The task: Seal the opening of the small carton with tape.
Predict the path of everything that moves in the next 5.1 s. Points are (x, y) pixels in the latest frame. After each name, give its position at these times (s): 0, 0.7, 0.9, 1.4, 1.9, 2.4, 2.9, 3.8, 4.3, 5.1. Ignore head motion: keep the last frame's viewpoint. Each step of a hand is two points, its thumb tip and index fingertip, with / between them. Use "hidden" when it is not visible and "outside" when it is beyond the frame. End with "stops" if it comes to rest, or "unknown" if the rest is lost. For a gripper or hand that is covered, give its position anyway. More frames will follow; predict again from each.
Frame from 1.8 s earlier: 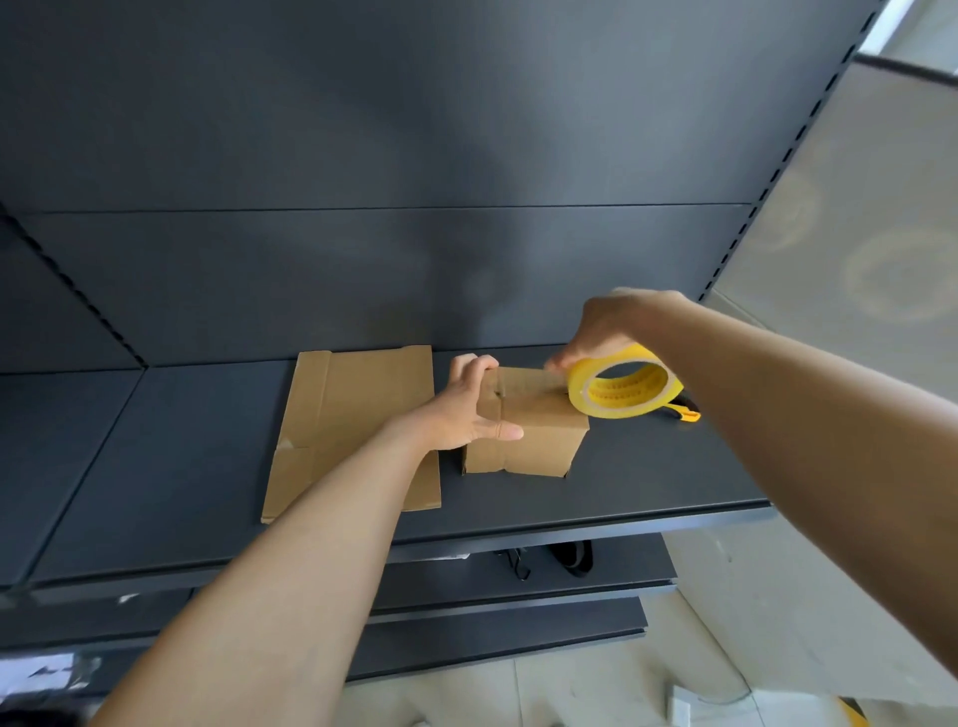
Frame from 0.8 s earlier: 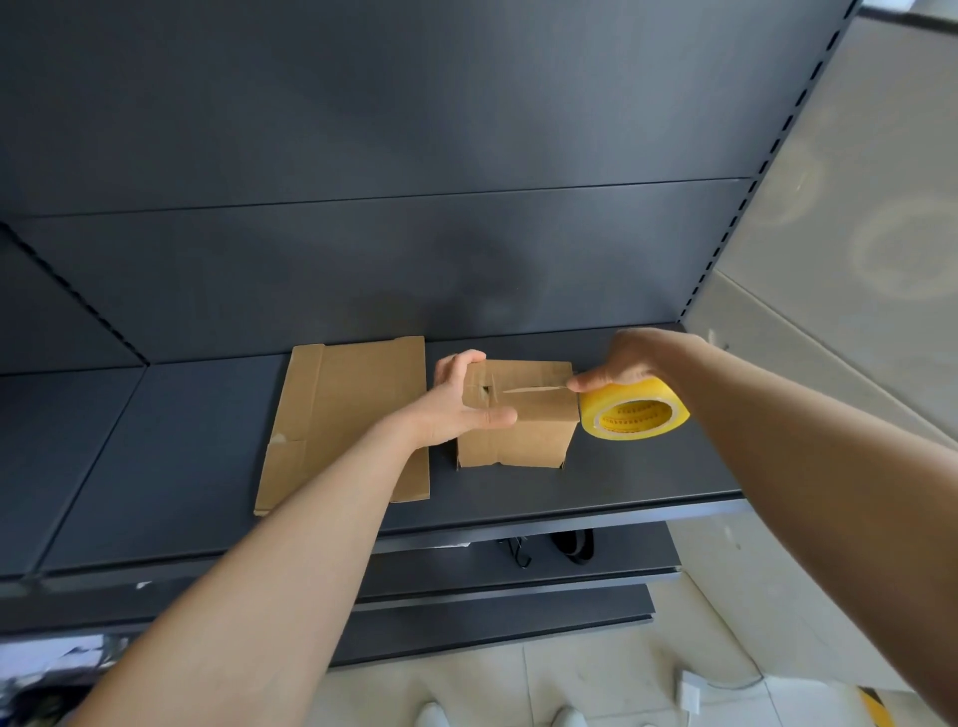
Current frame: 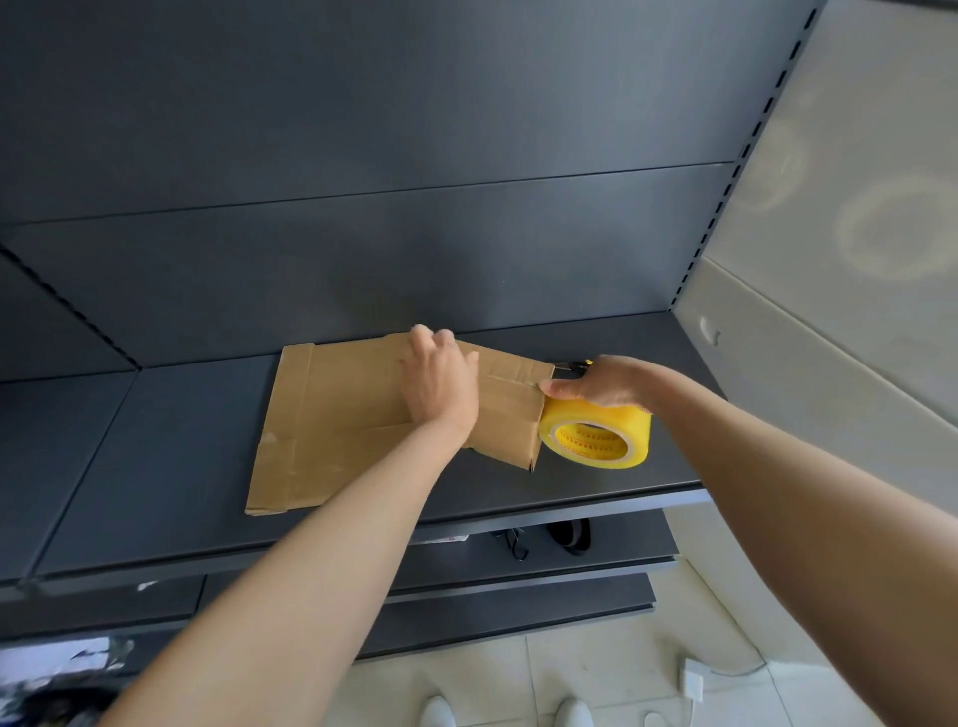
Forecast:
small brown carton: (494, 400) (493, 383) (492, 384) (481, 371) (473, 371) (483, 341) stops
yellow tape roll: (594, 430) (572, 447) (568, 453) (540, 450) (531, 451) (525, 443) (516, 438) (505, 444) stops
yellow and black utility knife: (584, 367) (584, 367) (584, 367) (584, 367) (584, 367) (584, 367) (644, 373) (589, 395) (569, 394) (575, 384)
left hand: (473, 341)/(446, 340) (543, 385)/(468, 324) (540, 392)/(474, 324) (515, 385)/(487, 327) (495, 375)/(476, 345) (501, 409)/(488, 404) (500, 392)/(486, 398) (499, 395)/(482, 409) stops
right hand: (525, 382)/(568, 390) (515, 401)/(556, 408) (513, 406)/(559, 406) (511, 436)/(528, 434) (512, 436)/(522, 431) (534, 390)/(528, 407) (634, 400)/(627, 370) (563, 396)/(552, 379) (570, 408)/(546, 384) (591, 414)/(554, 373)

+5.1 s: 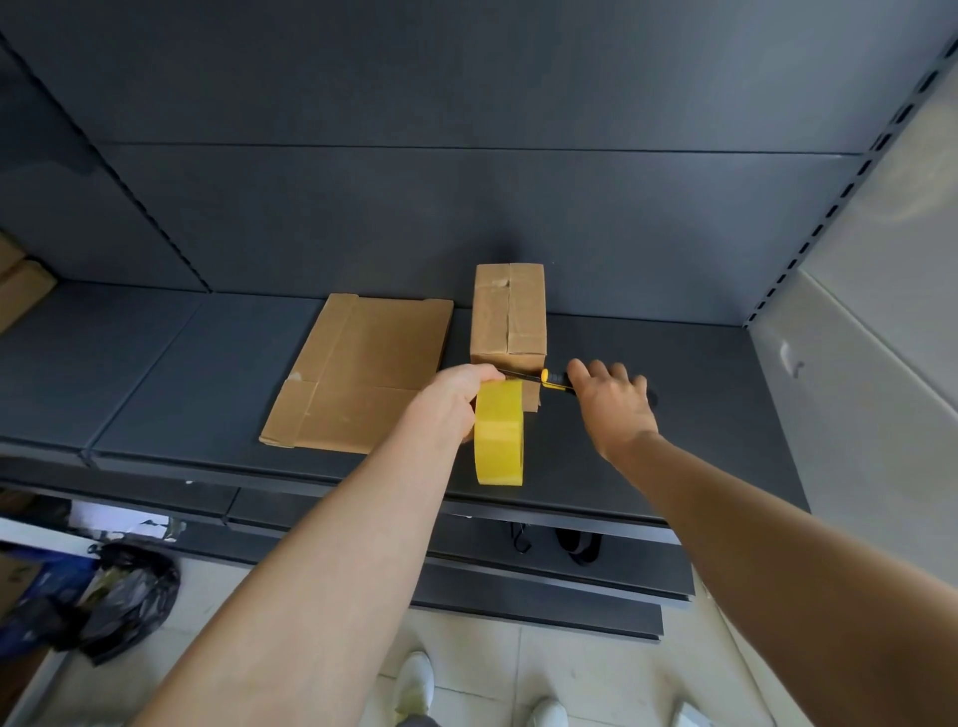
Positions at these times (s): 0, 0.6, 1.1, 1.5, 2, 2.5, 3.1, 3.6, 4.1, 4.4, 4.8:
small brown carton: (509, 327) (509, 327) (509, 327) (509, 327) (509, 327) (509, 327) (514, 317) (524, 340) (512, 318) (463, 300) (291, 276)
yellow tape roll: (500, 432) (525, 452) (595, 443) (620, 420) (628, 426) (609, 431) (597, 428) stops
yellow and black utility knife: (572, 385) (640, 412) (685, 409) stops
left hand: (510, 379)/(497, 389) (539, 405)/(533, 407) (608, 397)/(606, 393) (626, 390)/(621, 390) (598, 418)/(590, 401) (492, 349)/(494, 351) (493, 309)/(472, 307) (484, 318)/(463, 329) (465, 323)/(460, 320) (406, 297)/(390, 320) (235, 343)/(234, 293)
right hand: (612, 423)/(581, 371) (654, 441)/(663, 412) (606, 379)/(601, 415) (638, 371)/(640, 381) (638, 371)/(638, 393) (567, 395)/(582, 411) (565, 270)/(576, 275) (554, 288)/(567, 300) (558, 230)/(567, 277) (499, 270)/(500, 271) (323, 293)/(331, 266)

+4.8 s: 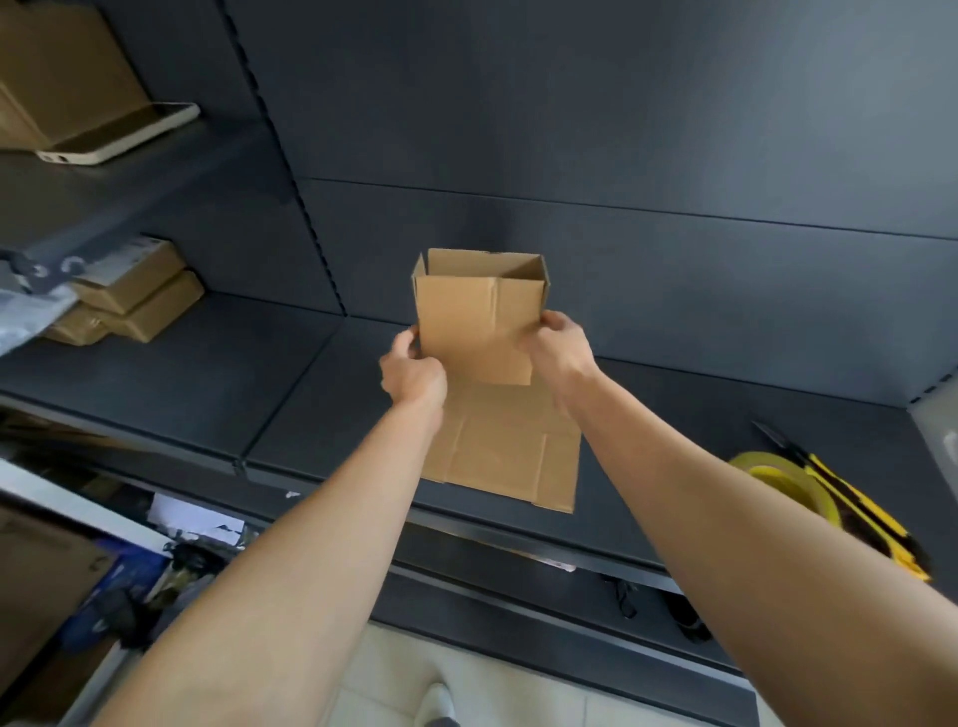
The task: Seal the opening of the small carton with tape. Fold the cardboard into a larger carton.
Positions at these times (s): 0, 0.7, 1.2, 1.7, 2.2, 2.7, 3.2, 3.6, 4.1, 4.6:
small brown carton: (479, 318) (372, 316) stops
larger foldable cardboard carton: (503, 435) (503, 435) (512, 418) (544, 411) (655, 367) (634, 420) (626, 415) (615, 415) (630, 419) (639, 422)
left hand: (421, 377)/(421, 328) (339, 357)/(320, 340) (444, 403)/(443, 397) (472, 403)/(472, 400) (564, 276)/(506, 262) (561, 335)/(524, 338) (572, 336)/(523, 335) (552, 328)/(527, 335) (582, 362)/(542, 328) (584, 363)/(564, 337)
right hand: (528, 340)/(526, 313) (405, 358)/(404, 332) (556, 411)/(574, 416) (605, 385)/(610, 380) (700, 308)/(662, 290) (667, 321)/(669, 345) (674, 334)/(771, 355) (708, 385)/(733, 351) (702, 345)/(707, 343) (726, 331)/(738, 345)

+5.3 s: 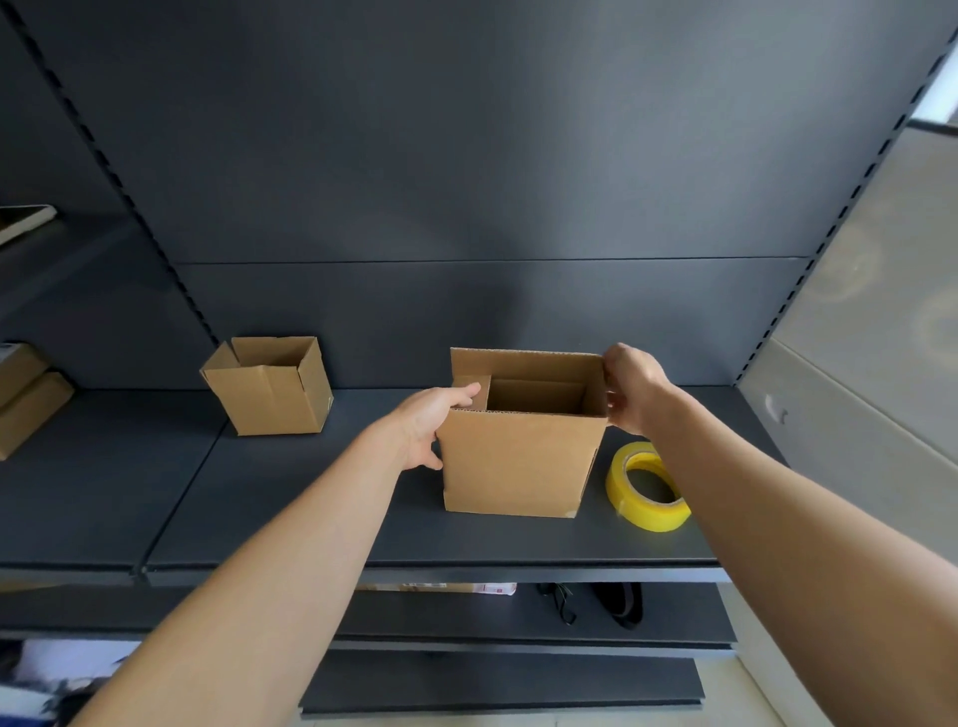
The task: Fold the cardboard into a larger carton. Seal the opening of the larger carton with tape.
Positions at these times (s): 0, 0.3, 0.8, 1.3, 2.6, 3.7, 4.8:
larger foldable cardboard carton: (521, 435) (522, 436) (521, 437) (522, 440) (520, 456) (537, 452) (528, 453)
yellow tape roll: (648, 486) (648, 486) (648, 486) (648, 486) (648, 486) (628, 361) (542, 373)
left hand: (481, 395)/(473, 398) (464, 410)/(472, 378) (499, 395)/(473, 381) (496, 428)/(482, 394) (499, 410)/(487, 406) (495, 403)/(494, 402) (484, 353)/(481, 375)
right hand: (604, 365)/(593, 365) (599, 383)/(574, 368) (565, 406)/(568, 376) (589, 407)/(566, 371) (575, 403)/(558, 387) (613, 321)/(606, 329) (491, 332)/(540, 359)

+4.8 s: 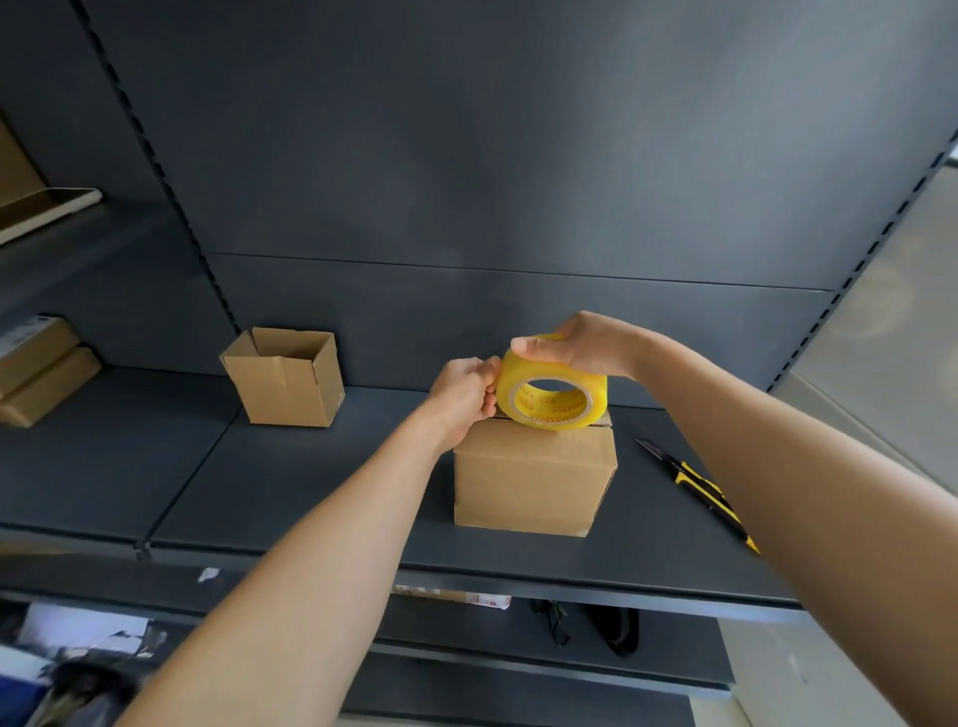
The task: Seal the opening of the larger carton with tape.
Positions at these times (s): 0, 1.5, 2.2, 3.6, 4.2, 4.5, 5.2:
larger foldable cardboard carton: (531, 471) (531, 471) (531, 471) (555, 463) (568, 465) stops
yellow tape roll: (551, 385) (536, 394) (535, 388) (607, 391) (690, 406) (721, 433) (711, 473)
left hand: (496, 361)/(490, 382) (440, 402)/(445, 413) (443, 442)/(452, 436) (484, 386)/(496, 381) (501, 386)/(513, 383) (503, 385)/(514, 382) (511, 387)/(509, 381)
right hand: (504, 340)/(551, 372) (480, 376)/(505, 368) (490, 370)/(505, 365) (540, 364)/(594, 365) (609, 389)/(666, 378) (649, 399)/(697, 397) (644, 443)/(685, 446)

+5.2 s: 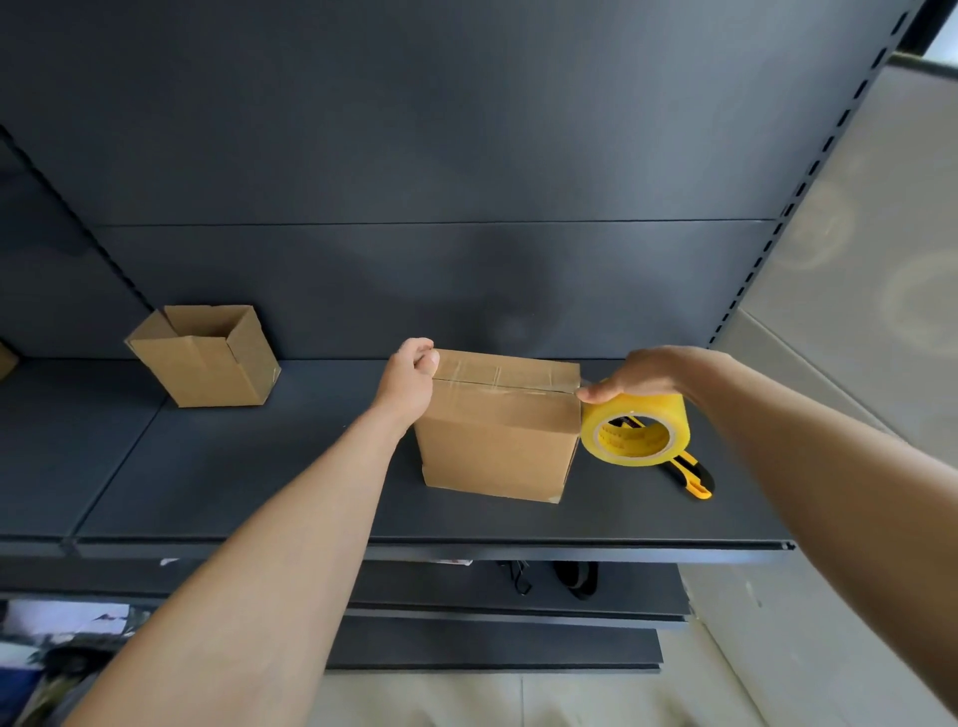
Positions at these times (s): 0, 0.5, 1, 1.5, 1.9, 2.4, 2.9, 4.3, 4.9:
larger foldable cardboard carton: (498, 426) (494, 426) (463, 414) (462, 403) (451, 387) (442, 358) stops
yellow tape roll: (635, 424) (618, 444) (576, 461) (561, 488) (533, 473) (506, 461) (500, 459) (469, 467) (517, 488)
yellow and black utility knife: (674, 462) (674, 462) (674, 462) (674, 462) (674, 462) (674, 462) (644, 428) (532, 410) (589, 431)
left hand: (432, 350)/(433, 344) (456, 353)/(439, 378) (532, 372)/(483, 350) (530, 393)/(480, 336) (510, 398)/(478, 331) (479, 423)/(464, 437) (473, 419)/(469, 417) (467, 400)/(437, 425) (509, 435)/(505, 437)
right hand: (569, 399)/(616, 397) (561, 405)/(598, 411) (526, 401)/(558, 414) (519, 445)/(541, 471) (513, 457)/(518, 454) (507, 457)/(497, 452) (638, 441)/(651, 419) (536, 423)/(515, 397) (599, 456)/(594, 421)

